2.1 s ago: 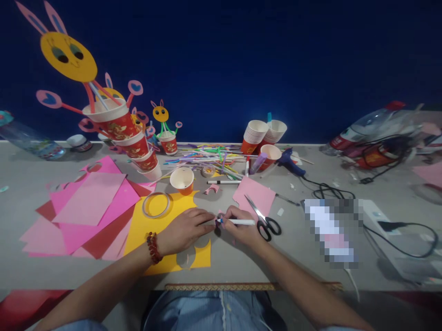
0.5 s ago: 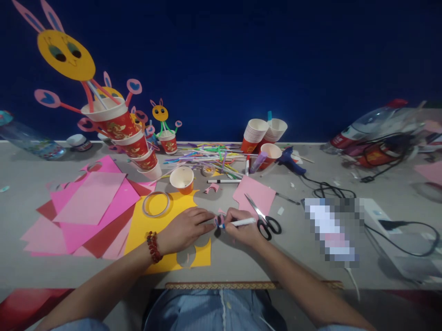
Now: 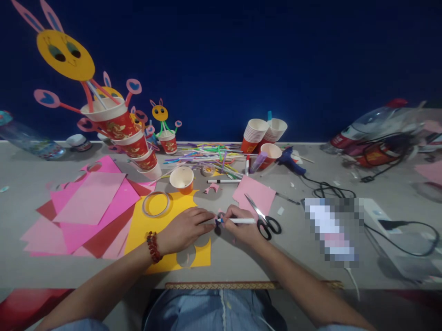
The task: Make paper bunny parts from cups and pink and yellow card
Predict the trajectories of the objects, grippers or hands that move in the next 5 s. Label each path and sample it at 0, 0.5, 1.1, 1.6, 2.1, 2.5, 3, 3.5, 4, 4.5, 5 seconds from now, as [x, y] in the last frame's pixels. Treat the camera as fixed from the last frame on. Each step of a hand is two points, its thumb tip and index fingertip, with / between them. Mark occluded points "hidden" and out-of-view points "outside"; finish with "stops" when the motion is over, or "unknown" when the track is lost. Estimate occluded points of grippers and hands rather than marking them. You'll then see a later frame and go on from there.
white marker with blue tip: [237, 221] [237, 221] [246, 219] [249, 218] [245, 220] stops
right hand: [235, 220]/[238, 225] [235, 221]/[239, 226] [244, 217]/[246, 224] [247, 219]/[250, 224] [244, 220]/[245, 225] [243, 220]/[244, 225] [245, 223]/[245, 227] [245, 225]/[247, 229] [246, 225]/[248, 229] [244, 219]/[246, 223] [244, 220]/[246, 224]

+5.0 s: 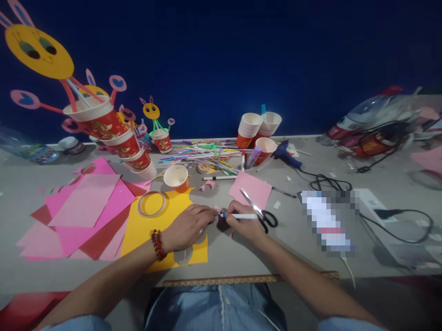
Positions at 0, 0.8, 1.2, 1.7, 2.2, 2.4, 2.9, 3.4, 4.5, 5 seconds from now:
white marker with blue tip: [240, 216] [242, 217] [243, 218] [243, 218] [241, 216] [242, 216] [241, 216] [249, 213] [248, 275] [251, 267]
left hand: [217, 226]/[228, 223] [217, 226]/[228, 223] [217, 225]/[227, 223] [217, 225]/[228, 223] [217, 226]/[228, 223] [217, 226]/[228, 223] [218, 226]/[228, 223] [216, 225]/[227, 220] [223, 272]/[236, 252] [230, 267]/[237, 251]
right hand: [239, 216]/[241, 220] [241, 219]/[243, 223] [241, 220]/[243, 224] [241, 221]/[244, 225] [240, 217]/[242, 222] [241, 218]/[242, 222] [239, 217]/[241, 221] [244, 213]/[248, 218] [235, 264]/[239, 274] [236, 266]/[248, 279]

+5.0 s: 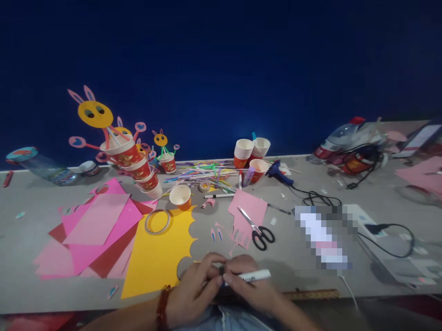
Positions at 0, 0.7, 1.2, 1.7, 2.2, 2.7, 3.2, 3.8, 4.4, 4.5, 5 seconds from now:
white marker with blue tip: [247, 277] hidden [233, 216] [221, 206] stops
pink paper bunny ear: [213, 234] [213, 234] [213, 234] [213, 234] [213, 234] [213, 234] [213, 234] [213, 232] [209, 208] stops
pink paper bunny ear: [220, 234] [220, 234] [220, 234] [219, 236] [219, 235] [219, 235] [219, 235] [219, 230] [216, 206] stops
left hand: [230, 280]/[236, 264] [227, 262]/[242, 253] [205, 236]/[212, 234] [214, 245]/[218, 246] [210, 244]/[213, 247] [168, 200]/[166, 192] [182, 226]/[187, 225] [213, 240]/[225, 232] [213, 217]/[221, 209] [212, 219]/[221, 209] [168, 228]/[171, 219]
right hand: [234, 276]/[246, 291] [237, 260]/[238, 280] [241, 207]/[232, 208] [233, 234]/[225, 232] [230, 237]/[222, 234] [238, 231]/[230, 229] [246, 226]/[239, 225] [241, 237]/[228, 230] [234, 215]/[226, 209] [234, 215]/[226, 209] [249, 222]/[239, 215]

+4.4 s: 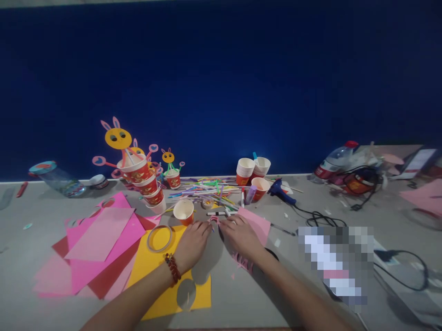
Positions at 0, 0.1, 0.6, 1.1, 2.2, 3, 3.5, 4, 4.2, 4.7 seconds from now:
small tape roll: [207, 202] [207, 202] [207, 202] [207, 202] [207, 202] [207, 207] [204, 263] [201, 258] stops
yellow card sheet with cutouts: [169, 267] [169, 267] [169, 267] [169, 267] [175, 268] [184, 268] stops
left hand: [215, 235]/[224, 227] [214, 237]/[223, 227] [171, 245]/[174, 235] [179, 249]/[176, 230] [185, 240]/[187, 224] [205, 258]/[211, 246] [202, 255]/[209, 241] [212, 270]/[216, 249] stops
right hand: [237, 233]/[228, 227] [237, 233]/[229, 227] [252, 242]/[242, 234] [224, 317]/[210, 292] [242, 263]/[234, 254] [220, 212]/[219, 210] [224, 272]/[219, 269] [234, 284]/[225, 277] [234, 282]/[224, 274] [234, 282]/[224, 273]

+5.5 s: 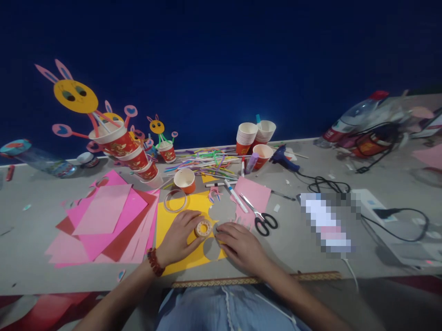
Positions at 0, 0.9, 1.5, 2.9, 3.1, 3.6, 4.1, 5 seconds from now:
black pen: [284, 196] [284, 196] [284, 196] [222, 224] [224, 226] [243, 259] [247, 265] [272, 209]
left hand: [213, 237]/[217, 219] [211, 238]/[216, 220] [210, 249]/[220, 236] [214, 235]/[216, 220] [224, 230]/[217, 230] [246, 266]/[220, 278] [244, 270]/[221, 282] [217, 209]/[212, 212]
right hand: [234, 245]/[224, 239] [219, 254]/[210, 235] [253, 213]/[245, 208] [240, 226]/[241, 231] [237, 232]/[242, 236] [256, 260]/[269, 263] [260, 267]/[273, 267] [287, 213]/[284, 210]

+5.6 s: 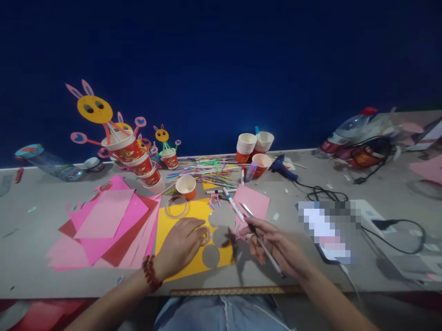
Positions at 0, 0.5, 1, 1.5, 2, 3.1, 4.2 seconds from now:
black pen: [267, 251] [224, 211] [212, 211] [229, 231] [233, 246] [235, 244] [219, 239]
left hand: [212, 235]/[220, 230] [209, 252]/[220, 240] [212, 254]/[220, 240] [209, 251]/[220, 240] [200, 245]/[220, 241] [198, 243]/[220, 241] [212, 266]/[219, 244]
right hand: [271, 233]/[256, 222] [226, 216]/[223, 220] [216, 215]/[218, 222] [229, 232]/[227, 239] [229, 246]/[225, 251] [234, 243]/[228, 241] [223, 236]/[213, 230]

